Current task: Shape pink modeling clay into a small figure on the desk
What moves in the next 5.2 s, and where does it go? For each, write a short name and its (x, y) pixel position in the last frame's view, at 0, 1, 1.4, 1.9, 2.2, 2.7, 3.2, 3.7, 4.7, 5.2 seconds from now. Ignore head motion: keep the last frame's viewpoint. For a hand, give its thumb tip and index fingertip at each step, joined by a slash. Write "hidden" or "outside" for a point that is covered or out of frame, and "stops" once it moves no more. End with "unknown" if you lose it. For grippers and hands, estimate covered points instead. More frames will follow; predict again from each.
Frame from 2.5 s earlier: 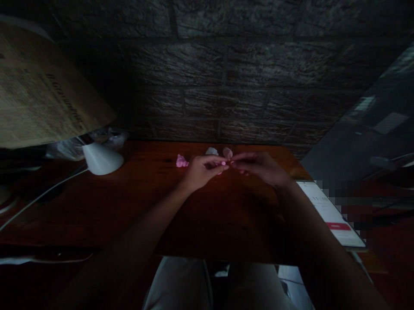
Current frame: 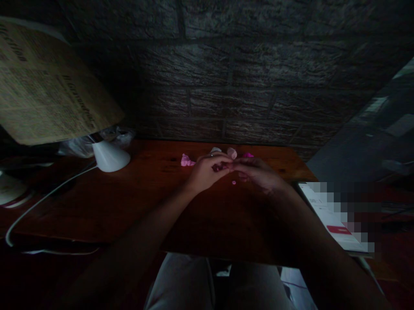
irregular pink clay lump: (187, 160) (187, 160) (187, 160) (198, 158) (216, 161) (217, 161) (188, 158) stops
left hand: (231, 169)/(233, 165) (231, 166)/(232, 161) (190, 167)/(195, 163) (199, 162)/(201, 162) (219, 165)/(222, 162) (222, 168)/(224, 165) (190, 161)/(192, 161) (215, 150)/(218, 149) (230, 166)/(233, 161) (227, 160)/(228, 160)
right hand: (228, 167)/(228, 170) (229, 164)/(227, 166) (232, 159)/(232, 156) (223, 163)/(219, 162) (224, 160)/(221, 163) (223, 163)/(222, 165) (229, 157)/(228, 155) (230, 155)/(228, 164) (228, 162)/(225, 155) (229, 160)/(226, 155)

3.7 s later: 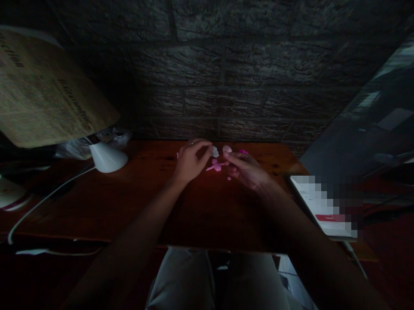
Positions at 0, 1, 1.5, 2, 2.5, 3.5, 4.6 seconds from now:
left hand: (210, 147)/(212, 146) (224, 162)/(227, 157) (221, 157)/(222, 156) (225, 162)/(225, 158) stops
right hand: (223, 152)/(222, 161) (222, 158)/(219, 152) (223, 156)/(220, 152) (221, 160)/(219, 154) (222, 160)/(220, 153) (222, 159)/(222, 156) (222, 160)/(219, 152)

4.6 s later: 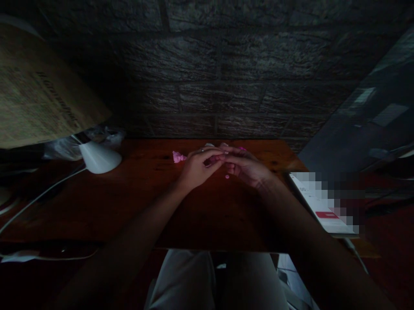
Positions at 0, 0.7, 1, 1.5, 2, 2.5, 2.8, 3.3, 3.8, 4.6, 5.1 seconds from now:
small pink clay ball: (227, 177) (227, 177) (227, 177) (227, 177) (227, 177) (227, 177) (227, 177) (226, 175) (224, 169) (225, 158) (224, 155)
right hand: (219, 157)/(216, 149) (219, 157)/(216, 146) (219, 158)/(215, 148) (219, 159)/(216, 151) (221, 155)/(218, 149) (220, 158)/(218, 147) (220, 159)/(217, 148) (226, 175)/(224, 174) (226, 174)/(225, 174) (226, 159)/(223, 159) (228, 157)/(225, 156)

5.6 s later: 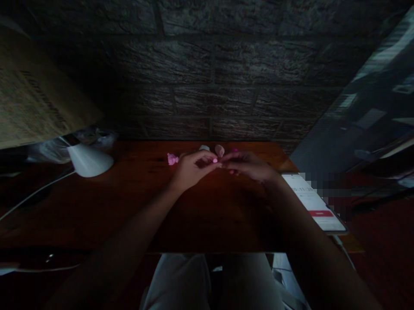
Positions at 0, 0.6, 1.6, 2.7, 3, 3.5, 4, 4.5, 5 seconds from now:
small pink clay ball: (219, 164) (223, 178) stops
right hand: (222, 168)/(217, 167) (217, 164)/(215, 169) (219, 162)/(218, 164) (218, 161)/(219, 161) (219, 160)/(221, 161) (219, 157)/(219, 160) (219, 157)/(218, 161) (219, 158)/(218, 161) (216, 161)/(218, 162)

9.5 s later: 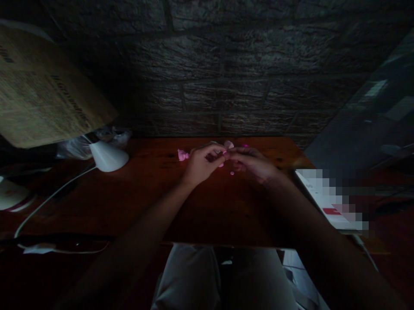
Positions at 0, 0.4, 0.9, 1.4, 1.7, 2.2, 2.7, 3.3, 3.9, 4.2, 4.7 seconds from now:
small pink clay ball: (232, 173) (232, 173) (232, 173) (232, 173) (232, 173) (232, 174) (232, 149) (230, 152) (230, 151) (229, 150) (229, 169)
right hand: (224, 158)/(224, 160) (223, 159)/(222, 159) (225, 158)/(222, 158) (226, 153)/(227, 159) (228, 152)/(228, 157) (232, 175)/(230, 176) (232, 154)/(231, 150) (231, 155)/(230, 151) (231, 153)/(229, 150) (232, 151)/(230, 148) (231, 170)/(227, 172)

